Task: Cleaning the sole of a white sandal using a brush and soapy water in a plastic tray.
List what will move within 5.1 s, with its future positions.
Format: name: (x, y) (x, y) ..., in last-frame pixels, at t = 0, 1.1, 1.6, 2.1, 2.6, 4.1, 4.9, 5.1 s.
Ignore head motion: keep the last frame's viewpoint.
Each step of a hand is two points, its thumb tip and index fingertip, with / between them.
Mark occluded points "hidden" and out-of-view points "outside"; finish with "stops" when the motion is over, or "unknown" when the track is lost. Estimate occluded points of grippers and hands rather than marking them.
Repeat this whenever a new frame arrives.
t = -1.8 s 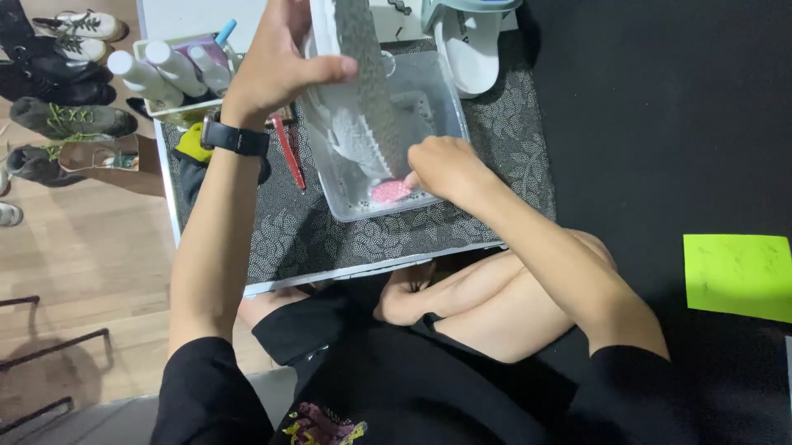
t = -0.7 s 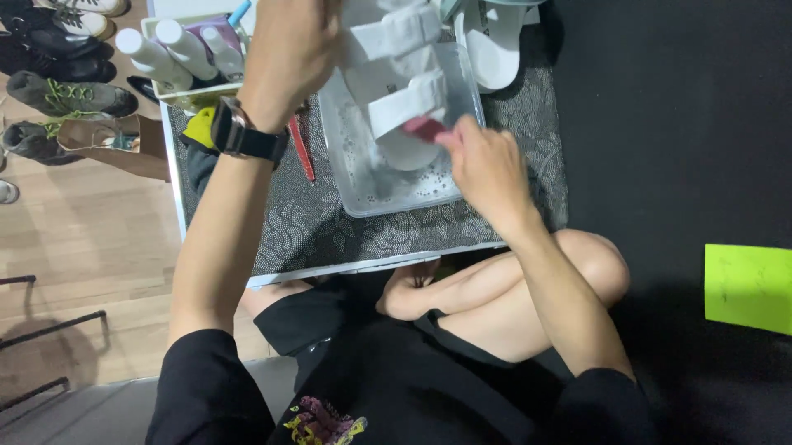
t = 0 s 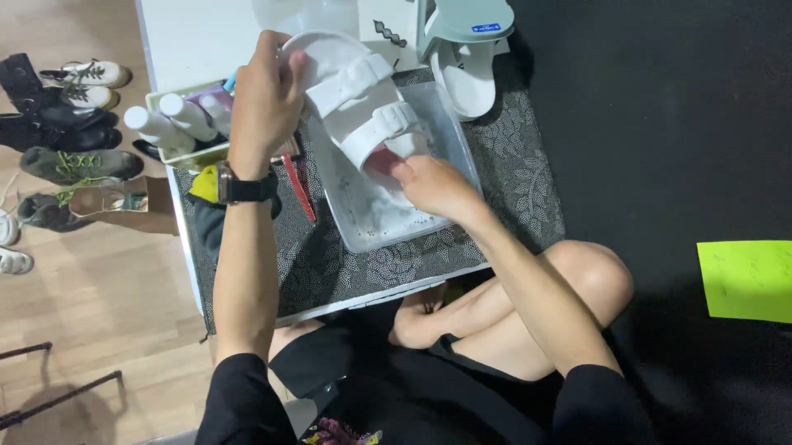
white two-strap sandal: (359, 109) (357, 114) (346, 122) (334, 128) (331, 131) (333, 131) (341, 132) (339, 131)
pink scrub brush: (386, 162) (387, 99) (375, 108) (392, 123) (393, 151) (359, 119) stops
left hand: (304, 55)/(294, 46) (314, 128)/(301, 69) (290, 77)/(280, 86) (252, 73)/(246, 75) (257, 84)/(252, 86) (272, 84)/(259, 85) (282, 89)/(271, 88) (281, 94)/(271, 92)
right hand: (400, 168)/(407, 190) (431, 142)/(429, 122) (430, 136)/(420, 110) (417, 134)/(411, 127) (412, 163)/(412, 177) (391, 153)/(394, 152) (379, 139)/(395, 143) (384, 139)/(396, 155)

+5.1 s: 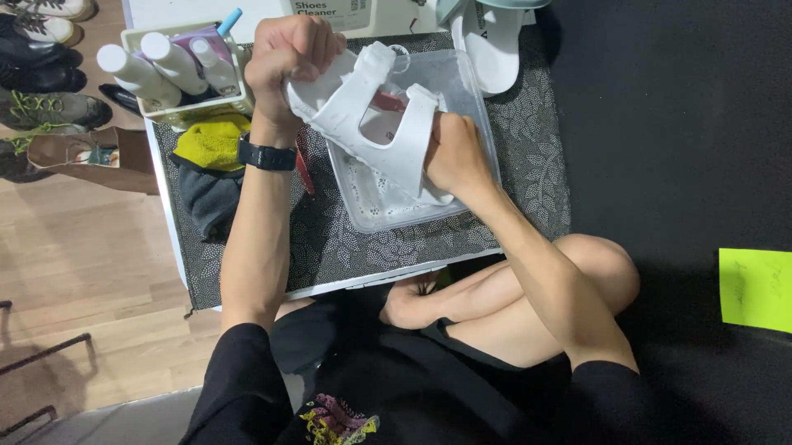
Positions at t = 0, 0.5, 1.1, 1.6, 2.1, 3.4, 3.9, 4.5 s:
white two-strap sandal: (369, 121) (365, 121) (369, 122) (386, 106) (395, 99) (389, 98) (394, 101) (391, 105)
pink scrub brush: (390, 103) (388, 105) (392, 106) (409, 96) (391, 116) (408, 135) (419, 145) (425, 144)
left hand: (307, 75)/(295, 71) (306, 66)/(297, 67) (308, 67)/(300, 66) (333, 9)/(352, 2) (325, 10)/(362, 9) (341, 33)/outside (351, 31)/(352, 8) (346, 34)/(348, 10)
right hand: (413, 130)/(422, 147) (434, 133)/(436, 137) (428, 146)/(427, 138) (427, 149)/(422, 120) (409, 159)/(388, 111) (435, 163)/(412, 154) (442, 162)/(427, 154) (448, 149)/(441, 160)

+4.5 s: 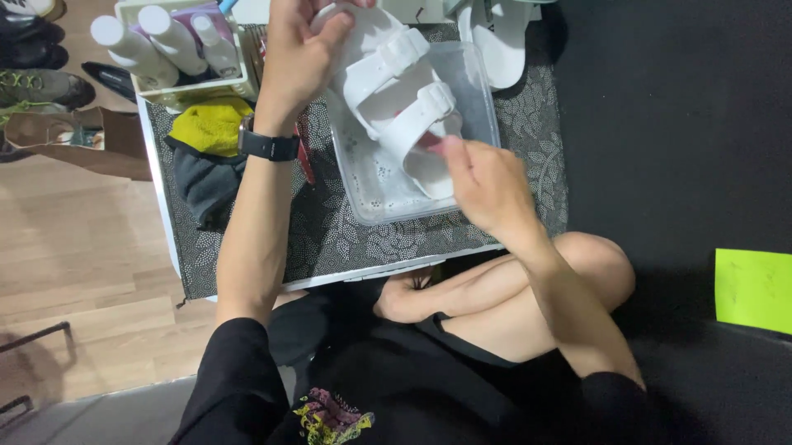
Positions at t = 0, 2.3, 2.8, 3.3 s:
white two-strap sandal: (394, 96) hidden hidden (379, 72)
pink scrub brush: (427, 138) (363, 86) (396, 58) (416, 99)
right hand: (451, 144)/(442, 155) (399, 128)/(387, 129) (425, 104)/(412, 111) (440, 127)/(430, 122)

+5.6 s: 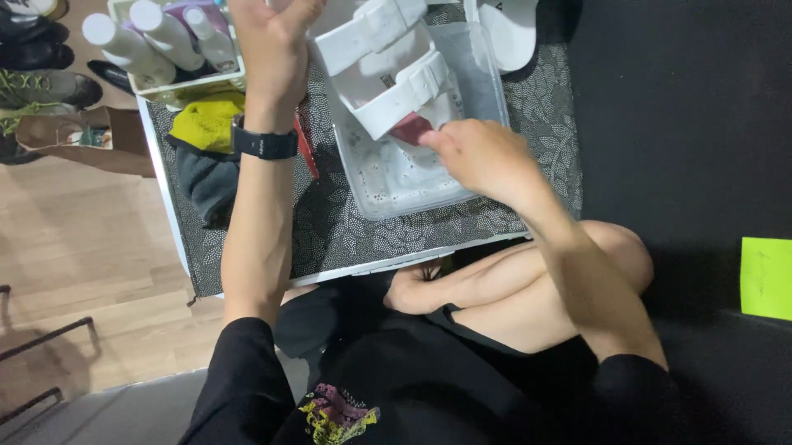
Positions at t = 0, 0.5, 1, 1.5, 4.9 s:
pink scrub brush: (412, 129) (440, 133) (437, 144) (436, 170) (489, 145)
right hand: (432, 139)/(448, 164) (472, 121)/(486, 129) (467, 139)/(479, 137) (476, 171)/(468, 168) (472, 179)/(495, 143)

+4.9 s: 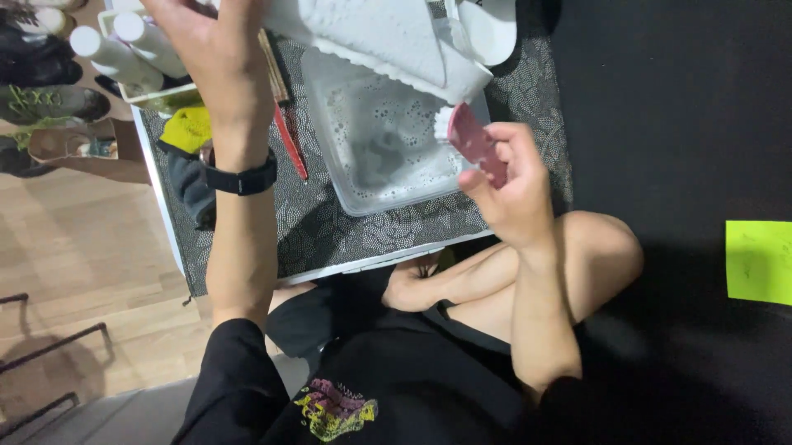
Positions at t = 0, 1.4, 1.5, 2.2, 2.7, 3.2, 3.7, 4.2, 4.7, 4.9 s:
white two-strap sandal: hidden (423, 93) (406, 93) (386, 73) (375, 61) (374, 49) (391, 58) (376, 39) (388, 47) (397, 40)
pink scrub brush: (474, 141) (402, 64) (420, 27) (451, 17) (394, 4) (410, 16) (415, 5) (433, 81) outside (470, 12)
right hand: (458, 174)/(481, 139) (456, 78)/outside (463, 78)/outside (489, 21)/(482, 39) (430, 10)/(439, 47) (434, 27)/(431, 56) (426, 10)/(455, 14) (438, 81)/(458, 78) (424, 12)/(449, 18) (472, 43)/(478, 51)

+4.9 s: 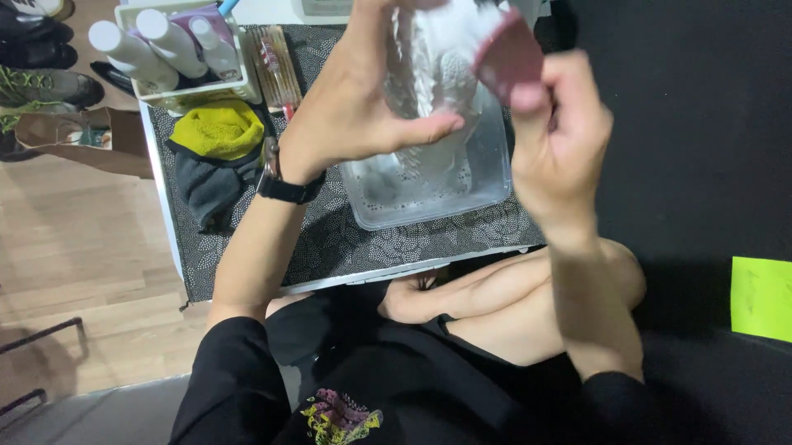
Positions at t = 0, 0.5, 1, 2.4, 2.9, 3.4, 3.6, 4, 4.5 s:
white two-strap sandal: (433, 77) (427, 84) (450, 73) (425, 136) (426, 147) (432, 135) (430, 138) (420, 133) (391, 121)
pink scrub brush: (510, 59) (478, 61) (484, 123) (450, 63) (430, 86) (446, 44) (448, 53) (460, 27) (489, 79)
left hand: (457, 128)/outside (447, 126)/outside (451, 135)/outside (445, 165)/(461, 26) (429, 170)/(457, 35) (416, 147)/(442, 62) (408, 129)/(438, 58) (427, 121)/(434, 68) (394, 110)/(401, 47)
right hand: (511, 89)/(513, 95) (469, 90)/(488, 97) (475, 143)/(508, 106) (518, 53)/(459, 36) (480, 43)/(441, 40) (515, 29)/(458, 8) (490, 46)/(453, 24) (529, 51)/(480, 6) (519, 101)/(485, 69)

